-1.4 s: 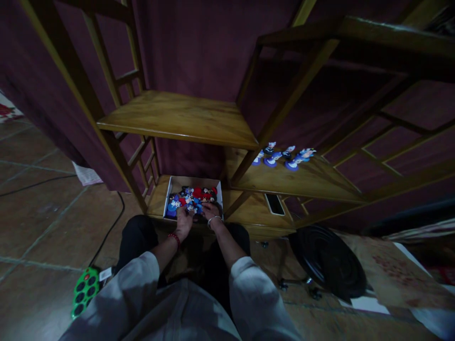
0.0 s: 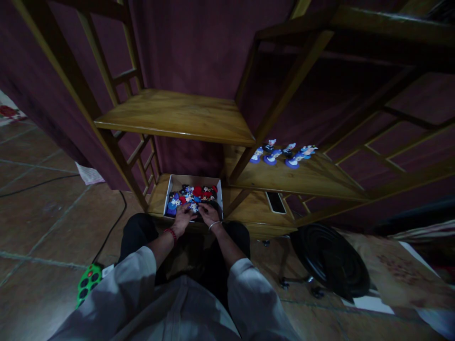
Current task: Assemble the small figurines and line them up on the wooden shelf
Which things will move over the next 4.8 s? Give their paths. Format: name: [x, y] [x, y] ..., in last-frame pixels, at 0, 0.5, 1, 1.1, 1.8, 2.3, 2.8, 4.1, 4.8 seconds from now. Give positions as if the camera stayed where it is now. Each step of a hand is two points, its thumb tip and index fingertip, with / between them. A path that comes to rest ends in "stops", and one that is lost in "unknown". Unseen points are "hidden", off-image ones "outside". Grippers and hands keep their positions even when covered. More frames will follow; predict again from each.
white and blue duck figurine: [194, 207] [195, 207] [195, 208] [196, 208] [201, 205] [206, 205] [206, 205] hidden hidden
left hand: [193, 210]/[192, 204] [195, 211]/[193, 205] [194, 211]/[193, 208] [193, 211]/[193, 208] [194, 212]/[194, 209] [193, 213]/[191, 208] [194, 213]/[194, 207] [187, 200]/[189, 196] unknown

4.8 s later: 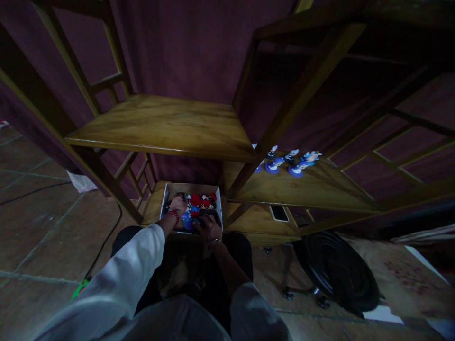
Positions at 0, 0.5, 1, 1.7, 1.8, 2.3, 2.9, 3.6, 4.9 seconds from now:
white and blue duck figurine: hidden hidden hidden [194, 212] [193, 214] [194, 215] [204, 215] [207, 215] [210, 215]
right hand: [196, 223]/[198, 218] [197, 223]/[198, 220] [197, 221]/[199, 218] [200, 216]/[199, 208] [196, 216]/[196, 210] [195, 219]/[194, 215] [204, 218]/[204, 215] [204, 216]/[205, 214] [205, 216]/[211, 210]

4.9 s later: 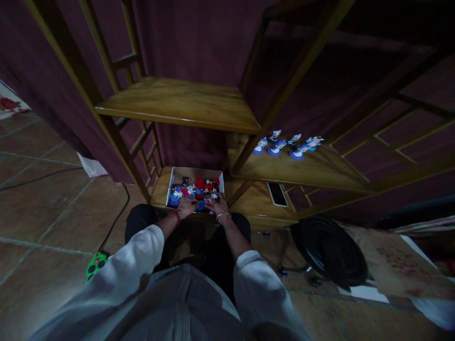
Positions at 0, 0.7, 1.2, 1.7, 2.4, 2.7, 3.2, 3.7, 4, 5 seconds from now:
white and blue duck figurine: [214, 196] [213, 196] [207, 198] [204, 197] [201, 195] [202, 196] [201, 196] [202, 198] [202, 197] [201, 202]
right hand: [210, 197]/[215, 193] [209, 196]/[214, 193] [205, 198]/[208, 192] [203, 199]/[204, 193] [203, 196]/[203, 191] [204, 195]/[204, 191] [202, 195]/[203, 190] [202, 197]/[203, 194] [202, 197]/[203, 193] [200, 201]/[199, 197]

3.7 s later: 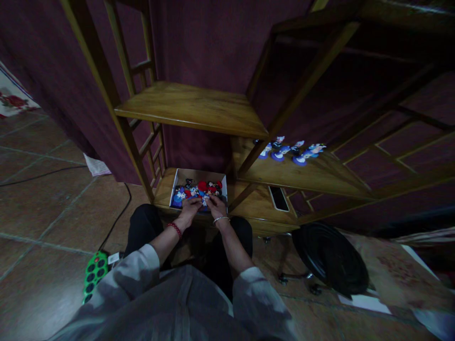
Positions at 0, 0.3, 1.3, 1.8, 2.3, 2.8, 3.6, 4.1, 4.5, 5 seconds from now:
round purple figurine base: hidden hidden hidden [197, 208] [196, 205] [198, 206] [197, 204] [196, 204] [201, 201] [201, 198]
left hand: [204, 201]/[204, 201] [202, 203]/[203, 201] [193, 207]/[196, 205] stops

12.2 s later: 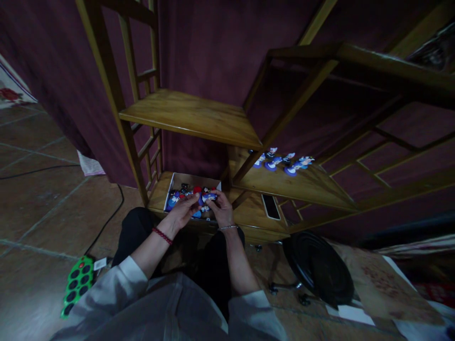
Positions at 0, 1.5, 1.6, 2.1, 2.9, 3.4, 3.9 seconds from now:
right hand: [207, 201]/[210, 193] [203, 200]/[203, 192] [202, 199]/[204, 191] [204, 198]/[205, 191] [205, 198]/[206, 190] [204, 199]/[205, 190] [203, 204]/[201, 196]

